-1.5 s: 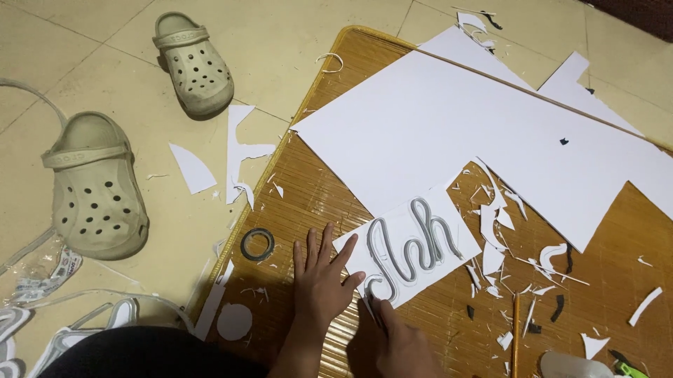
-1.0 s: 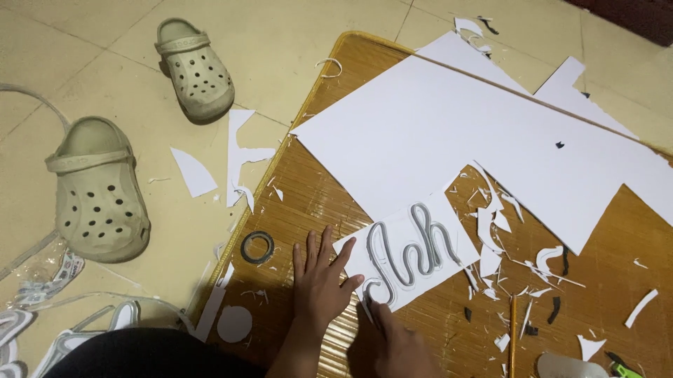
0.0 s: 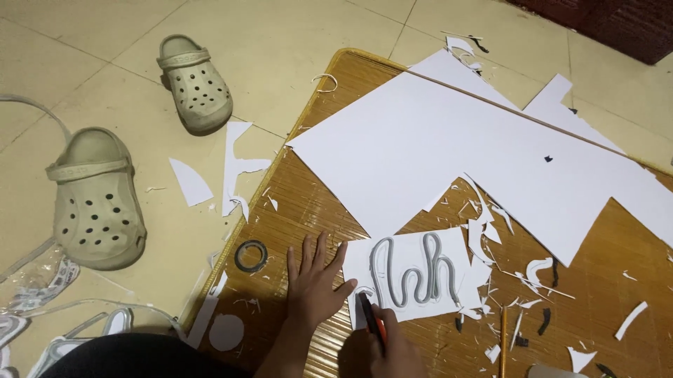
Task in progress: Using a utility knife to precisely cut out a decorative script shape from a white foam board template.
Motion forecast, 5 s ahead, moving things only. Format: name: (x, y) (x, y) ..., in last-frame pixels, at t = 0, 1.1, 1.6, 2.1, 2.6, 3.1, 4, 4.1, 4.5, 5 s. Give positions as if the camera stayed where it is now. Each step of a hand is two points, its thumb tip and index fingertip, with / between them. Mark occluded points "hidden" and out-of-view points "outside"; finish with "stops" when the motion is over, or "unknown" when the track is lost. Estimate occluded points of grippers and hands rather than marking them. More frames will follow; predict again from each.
orange and black utility knife: (375, 324) (370, 324) (364, 322) (361, 319) (363, 320) (363, 322) (361, 321) (360, 319) (379, 326) (373, 323)
right hand: (376, 344)/(374, 310) (373, 351)/(368, 310) (361, 336)/(361, 313) (364, 348)/(362, 309) (368, 342)/(358, 314) (362, 337)/(359, 314) (354, 349)/(356, 312) (353, 350)/(357, 314) (380, 332)/(381, 333) (379, 337)/(377, 342)

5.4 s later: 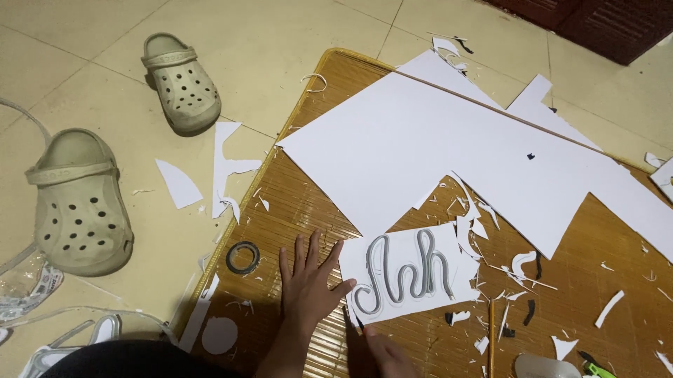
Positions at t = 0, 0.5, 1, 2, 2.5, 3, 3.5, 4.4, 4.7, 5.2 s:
white foam board with gray script lettering: (404, 272) (404, 271) (404, 272) (405, 272) (407, 273) (407, 273) (407, 273) (405, 279) (407, 294) (409, 305)
orange and black utility knife: (361, 328) (364, 322) (364, 321) (364, 320) (364, 319) (365, 320) (365, 320) (365, 332) (341, 335) (372, 328)
left hand: (355, 281)/(338, 242) (356, 284)/(339, 240) (357, 284)/(339, 241) (353, 283)/(340, 243) (354, 284)/(341, 243) (353, 284)/(341, 243) (354, 282)/(341, 243) (353, 279)/(338, 237) (346, 275)/(343, 246) (349, 276)/(352, 249)
right hand: (371, 327)/(360, 335) (373, 319)/(365, 339) (374, 319)/(365, 337) (371, 314)/(376, 356) (372, 315)/(372, 350) (375, 317)/(373, 356) (376, 315)/(379, 362) (371, 322)/(366, 351) (353, 321)/(341, 357) (366, 339)/(369, 330)

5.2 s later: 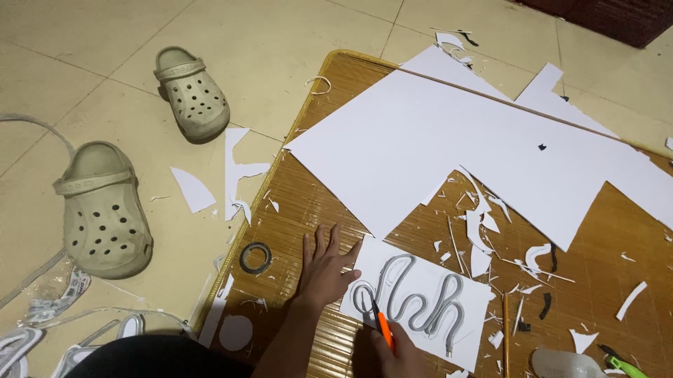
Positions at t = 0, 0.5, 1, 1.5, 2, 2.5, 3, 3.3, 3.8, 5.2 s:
orange and black utility knife: (383, 325) (370, 324) (363, 324) (358, 321) (362, 324) (361, 323) (361, 323) (362, 323) (370, 334) (397, 315)
left hand: (357, 274)/(360, 247) (359, 282)/(362, 248) (360, 282)/(362, 249) (358, 280)/(361, 247) (358, 279)/(362, 248) (359, 280)/(362, 248) (357, 279)/(360, 249) (357, 279)/(361, 249) (357, 281)/(362, 249) (346, 292)/(334, 255)
right hand: (376, 337)/(380, 327) (365, 341)/(366, 305) (364, 347)/(360, 309) (354, 339)/(355, 312) (356, 337)/(355, 316) (353, 335)/(352, 317) (350, 342)/(351, 325) (357, 344)/(355, 320) (366, 346)/(358, 322) (391, 330)/(398, 314)

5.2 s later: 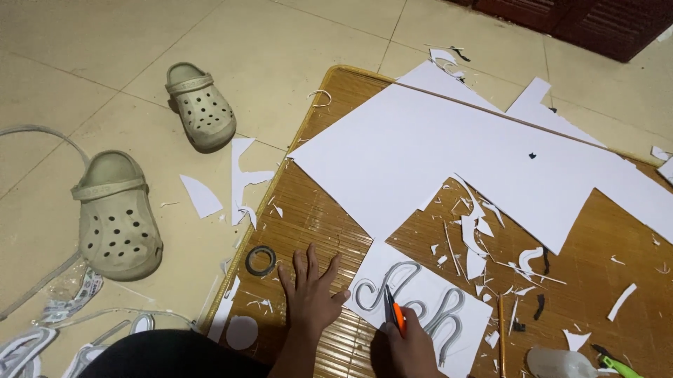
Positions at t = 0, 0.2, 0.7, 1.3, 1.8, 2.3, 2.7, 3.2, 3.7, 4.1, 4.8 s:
white foam board with gray script lettering: (417, 310) (417, 313) (420, 314) (418, 311) (419, 312) (418, 311) (417, 311) (418, 320) stops
orange and black utility knife: (395, 314) (395, 315) (371, 328) (365, 325) (364, 325) (361, 318) stops
right hand: (390, 328)/(396, 313) (386, 330)/(391, 324) (369, 341)/(373, 314) (363, 340)/(361, 308) (359, 336)/(360, 311) (352, 324)/(353, 312) (356, 329)/(355, 309) (358, 329)/(356, 312) stops

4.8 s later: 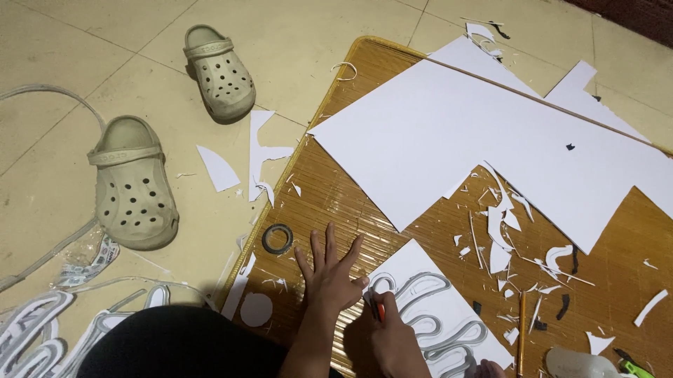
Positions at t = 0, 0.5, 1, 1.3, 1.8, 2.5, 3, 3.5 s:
white foam board with gray script lettering: (436, 317) (436, 318) (435, 316) (436, 317) (435, 318) (435, 316) (437, 317) (424, 310)
orange and black utility knife: (379, 310) (379, 310) (378, 311) (379, 312) (380, 316) (381, 314) (385, 318) (457, 274)
right hand: (377, 324)/(374, 304) (377, 324)/(372, 305) (379, 329)/(372, 306) (372, 321)/(372, 310) (369, 327)/(370, 316) (370, 329)/(373, 319) (376, 331)/(373, 314) (447, 284)/(450, 278)

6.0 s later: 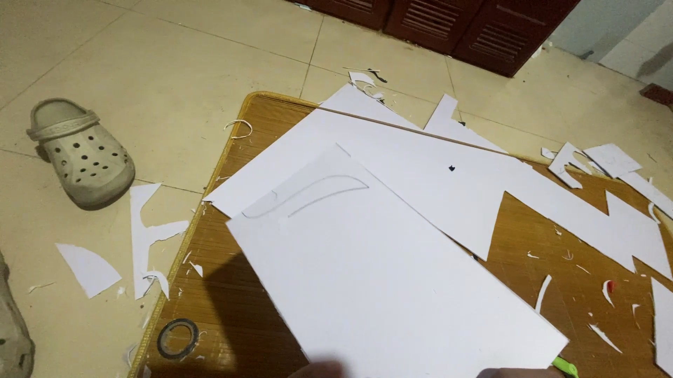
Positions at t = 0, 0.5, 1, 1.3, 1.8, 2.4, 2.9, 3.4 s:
white foam board with gray script lettering: hidden (367, 290) (364, 317) (365, 314) (363, 315) (362, 320) stops
orange and black utility knife: hidden (319, 331) (384, 358) outside outside stops

